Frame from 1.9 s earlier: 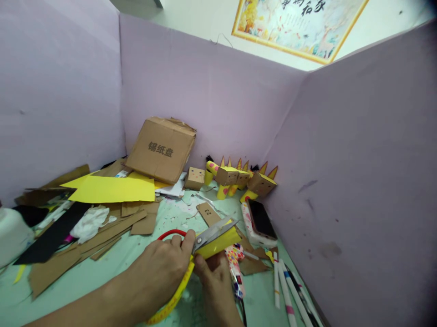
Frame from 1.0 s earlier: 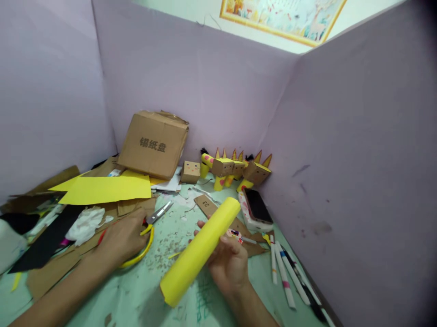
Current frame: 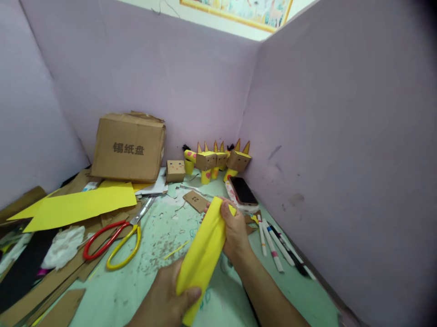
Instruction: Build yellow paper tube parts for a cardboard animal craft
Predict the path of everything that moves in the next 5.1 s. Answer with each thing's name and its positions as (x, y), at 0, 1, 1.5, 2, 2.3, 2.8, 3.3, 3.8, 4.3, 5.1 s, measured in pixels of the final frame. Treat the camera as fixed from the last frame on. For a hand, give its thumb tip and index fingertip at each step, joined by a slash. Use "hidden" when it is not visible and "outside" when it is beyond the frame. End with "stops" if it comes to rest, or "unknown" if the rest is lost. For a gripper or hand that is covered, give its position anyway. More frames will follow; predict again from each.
yellow paper-covered tube: (203, 256) (209, 237) (186, 248) (172, 241) (172, 240) (184, 203) (143, 229) (86, 212) (108, 200) (171, 234)
thin yellow paper sliver: (176, 250) (176, 250) (176, 250) (176, 250) (176, 250) (176, 250) (176, 250) (176, 250) (169, 269) hidden
left hand: (205, 287)/(205, 269) (190, 278)/(194, 263) (174, 289)/(182, 263) (149, 226)/(165, 243) (137, 219)/(152, 230) (157, 237)/(152, 238) (150, 233)/(151, 226) (100, 214)/(99, 210) (126, 208)/(127, 199) (175, 226)/(178, 231)
right hand: (223, 199)/(218, 198) (203, 221)/(206, 217) (248, 194)/(238, 190) (205, 229)/(209, 207) (201, 239)/(200, 221) (207, 217)/(206, 213) (182, 242)/(176, 230) outside (176, 281)/(167, 271) (182, 269)/(189, 209)

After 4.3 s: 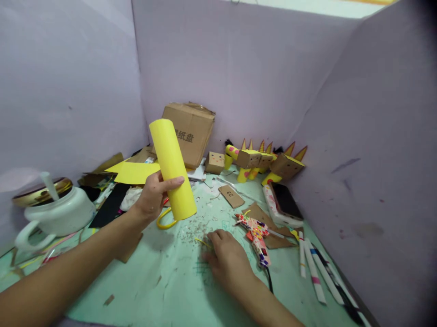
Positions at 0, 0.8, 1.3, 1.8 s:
yellow paper-covered tube: (173, 169) (210, 214) (211, 218) (210, 221)
left hand: (186, 179)/(184, 173) (215, 208)/(215, 214) (218, 214)/(217, 217) (215, 212)/(217, 215)
right hand: (207, 253)/(200, 242) (217, 245)/(232, 197) (211, 252)/(226, 204) (209, 253)/(216, 212)

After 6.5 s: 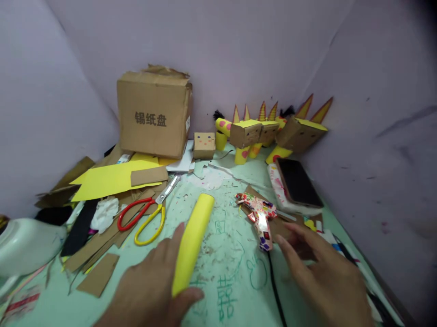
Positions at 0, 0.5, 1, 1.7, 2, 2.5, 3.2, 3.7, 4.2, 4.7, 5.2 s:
yellow paper-covered tube: hidden (209, 245) (203, 248) (200, 244) (196, 242) (195, 251) (188, 247) (180, 240) (190, 235) (205, 235) (204, 213)
right hand: (279, 238)/(280, 224) (222, 229)/(218, 202) (236, 230)/(230, 217) (247, 233)/(233, 207) (271, 243)/(260, 216) (257, 241)/(243, 214) (240, 234)/(245, 208) (200, 252)/(192, 234) (206, 247)/(198, 223) (232, 244)/(229, 219) (217, 242)/(220, 217)

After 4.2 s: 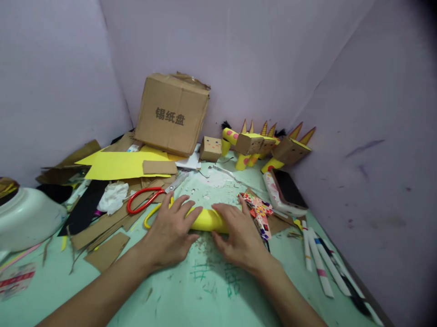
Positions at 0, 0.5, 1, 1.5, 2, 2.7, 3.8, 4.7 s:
yellow paper-covered tube: (205, 220) (220, 221) (222, 199) (195, 189) (199, 187) (193, 185) (207, 181) (200, 177)
small cardboard cube with a drawn face: (211, 149) (211, 149) (211, 149) (211, 149) (211, 149) (208, 144) (223, 209) (220, 205)
left hand: (194, 231)/(200, 209) (197, 227)/(204, 207) (207, 233)/(207, 217) (210, 212)/(199, 203) (200, 210)/(193, 198) (196, 205)/(192, 196) (204, 218)/(202, 198) (208, 213)/(201, 199)
right hand: (219, 232)/(213, 209) (244, 229)/(241, 207) (233, 224)/(233, 205) (223, 235)/(222, 211) (217, 161)/(221, 137) (204, 147)/(205, 129) (216, 229)/(234, 186) (216, 231)/(238, 183)

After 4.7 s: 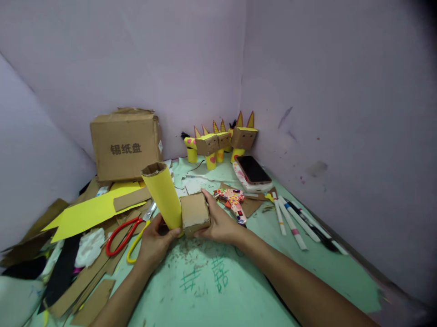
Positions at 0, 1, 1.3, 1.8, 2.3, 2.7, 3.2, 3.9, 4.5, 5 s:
white marker with red tip: (279, 213) (279, 213) (279, 213) (279, 213) (279, 212) (279, 211) (302, 219) (240, 285) (218, 314) (255, 215)
small white marker cap: hidden hidden hidden hidden hidden hidden (290, 192) (210, 244) (209, 313) (165, 256)
left hand: (182, 226)/(176, 215) (173, 222)/(178, 220) (175, 222)/(175, 213) (175, 222)/(173, 217) (175, 222)/(173, 215) (174, 222)/(172, 211) (174, 223)/(171, 209) (160, 250)/(161, 236) (189, 306)/(188, 317) (158, 240)/(153, 231)
right hand: (192, 240)/(202, 187) (194, 239)/(203, 186) (193, 241)/(201, 187) (194, 242)/(200, 187) (245, 202)/(245, 190) (278, 216)/(284, 222) (301, 220)/(314, 238) (239, 286)/(252, 295) (226, 322)/outside (249, 209)/(234, 193)

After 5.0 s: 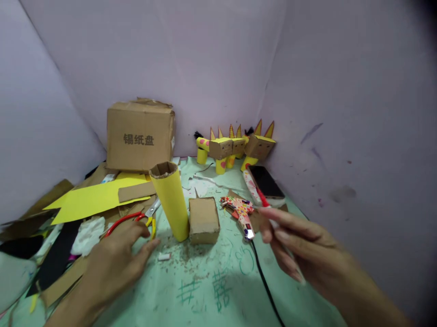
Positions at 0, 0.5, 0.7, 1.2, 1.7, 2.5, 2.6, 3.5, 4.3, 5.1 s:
yellow paper-covered tube: (171, 202) (172, 197) (170, 197) (173, 195) stops
white marker with red tip: (279, 234) (235, 215) (227, 222) (226, 222) (227, 220) (232, 195) (230, 196) (220, 200) stops
left hand: (162, 240)/(157, 229) (183, 226)/(179, 208) (184, 227)/(180, 214) (186, 229)/(184, 219) stops
right hand: (275, 228)/(255, 205) (216, 234)/(224, 203) (208, 244)/(218, 206) (206, 243)/(217, 209) (208, 236)/(215, 208) (222, 187)/(204, 194) (219, 188)/(203, 197) (204, 203)/(205, 208) stops

